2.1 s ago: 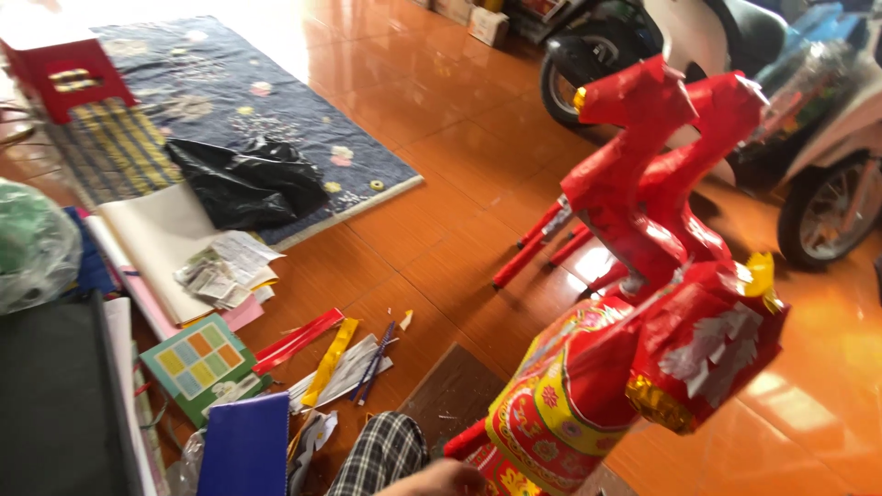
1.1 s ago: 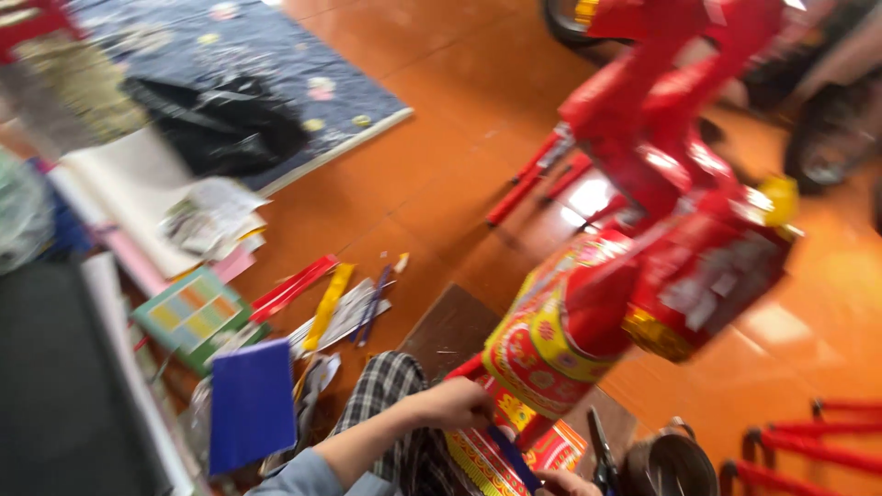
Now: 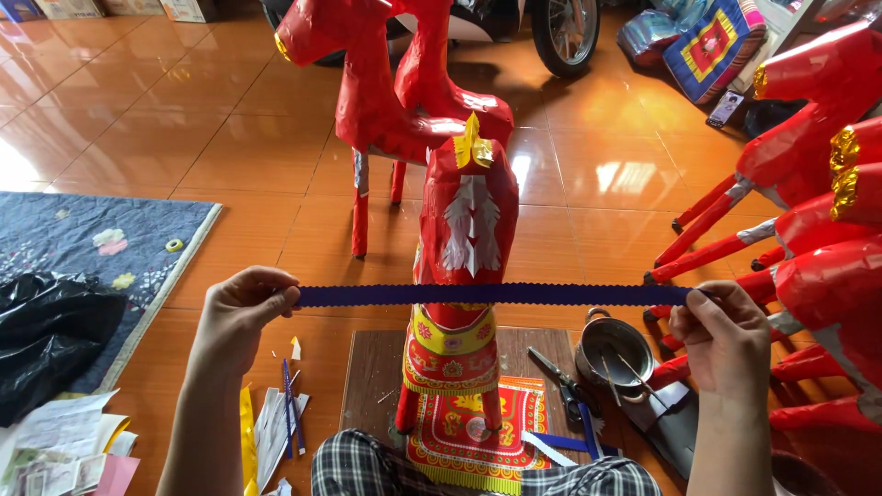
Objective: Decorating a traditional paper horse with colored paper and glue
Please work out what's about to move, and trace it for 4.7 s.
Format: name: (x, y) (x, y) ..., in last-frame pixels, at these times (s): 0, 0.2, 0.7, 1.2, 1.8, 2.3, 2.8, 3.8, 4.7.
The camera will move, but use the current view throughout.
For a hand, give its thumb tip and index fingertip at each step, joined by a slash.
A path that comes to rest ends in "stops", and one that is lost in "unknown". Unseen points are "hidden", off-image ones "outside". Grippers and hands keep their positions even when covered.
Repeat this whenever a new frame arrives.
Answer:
blue scalloped paper strip: (493, 293) (491, 289) (488, 294) (462, 303) (406, 312) (402, 314) (417, 314) (426, 313) (452, 298)
left hand: (297, 296)/(291, 286) (301, 284)/(296, 277) (324, 281)/(321, 274) (369, 257)/(363, 248) (421, 244)/(420, 240) (413, 253)/(413, 240) (397, 257)/(402, 246) (423, 264)/(421, 250) (405, 249)/(427, 238)
right hand: (693, 296)/(697, 295) (684, 289)/(689, 288) (661, 292)/(664, 290) (588, 263)/(590, 257) (486, 244)/(486, 249) (495, 253)/(494, 242) (537, 295)/(541, 281) (481, 247)/(482, 244) (503, 257)/(477, 247)

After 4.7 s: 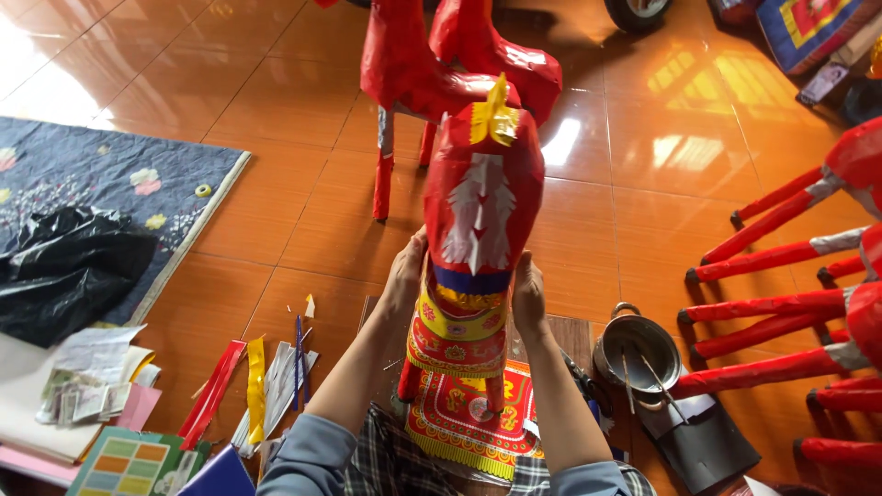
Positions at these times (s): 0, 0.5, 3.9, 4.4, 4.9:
blue scalloped paper strip: (471, 281) (475, 277) (425, 264) stops
left hand: (419, 234)/(446, 222) (413, 227)/(439, 213) (277, 350)/(278, 348) (257, 351)/(254, 350) (299, 394)/(302, 397)
right hand: (529, 252)/(502, 234) (552, 266)/(531, 243) unknown

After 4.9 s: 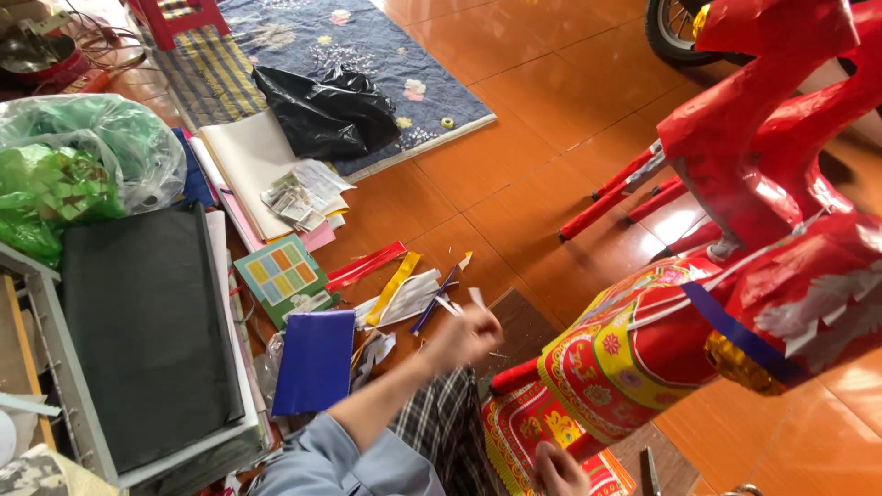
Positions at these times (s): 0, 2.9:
white paper tassel strips: (459, 302) (403, 289)
left hand: (497, 336)/(499, 339) (454, 318)/(468, 316)
right hand: (538, 444)/(542, 463) (581, 464)/(589, 458)

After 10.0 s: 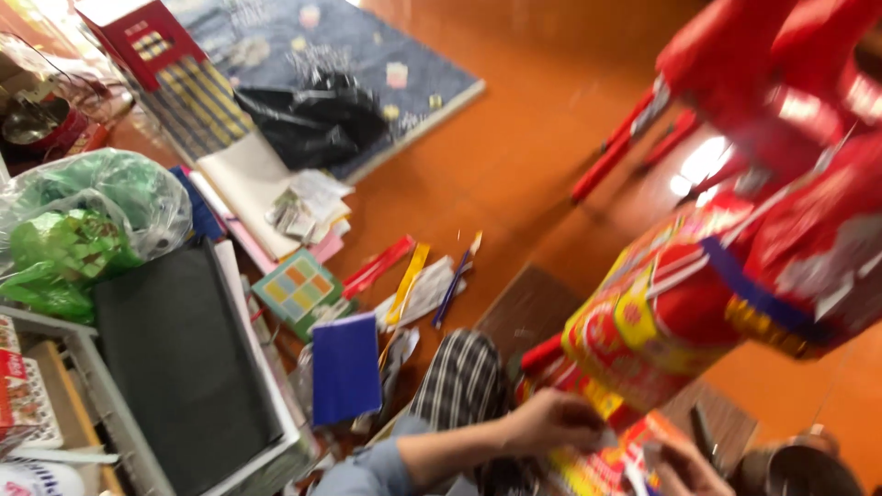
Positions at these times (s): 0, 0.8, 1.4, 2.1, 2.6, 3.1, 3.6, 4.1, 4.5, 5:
white paper tassel strips: (627, 455) (586, 424) (565, 420) (541, 410) (547, 416) (551, 428) (555, 433) (553, 427) (563, 422) (572, 424)
left hand: (597, 438)/(604, 428) (593, 417)/(598, 410) (580, 418)/(586, 406) (565, 402)/(580, 394) (572, 409)/(583, 401) (584, 420)/(595, 415) (583, 424)/(597, 417) (580, 413)/(593, 405) (579, 414)/(585, 404) (582, 429)/(588, 417)
right hand: (652, 456)/(649, 447) (611, 419)/(604, 412) (600, 411)/(603, 394) (591, 394)/(595, 387) (598, 406)/(599, 394) (607, 423)/(607, 416) (608, 431)/(607, 422) (613, 425)/(608, 420) (620, 424)/(614, 418) (628, 430)/(618, 423)

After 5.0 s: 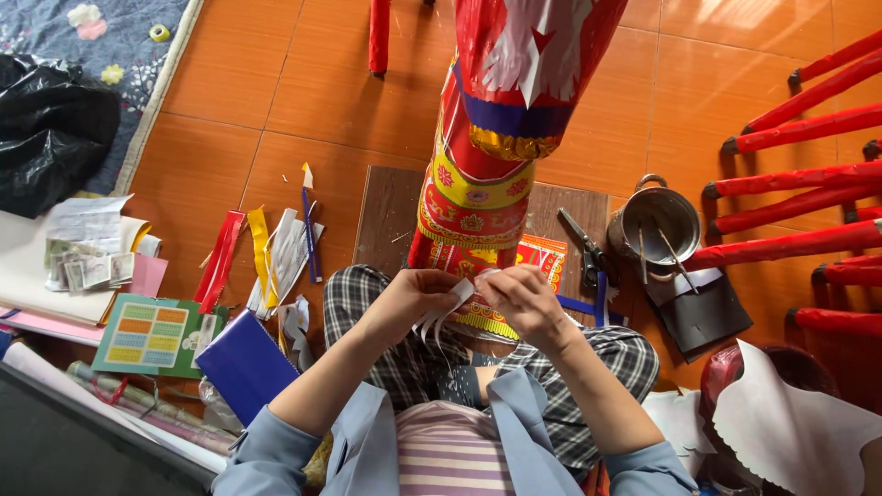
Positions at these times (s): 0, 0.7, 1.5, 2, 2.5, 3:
white paper tassel strips: (446, 306) (442, 307) (574, 183) (537, 187) (542, 204) (554, 180)
left hand: (461, 301)/(466, 286) (462, 303)/(466, 286) (439, 111)/(430, 83) (452, 109)/(452, 77) (451, 147)/(451, 86) (446, 148)/(441, 88)
right hand: (484, 286)/(474, 285) (477, 287)/(471, 284) (583, 132)/(583, 98) (565, 120)/(573, 84) (555, 106)/(574, 88) (589, 148)/(576, 123)

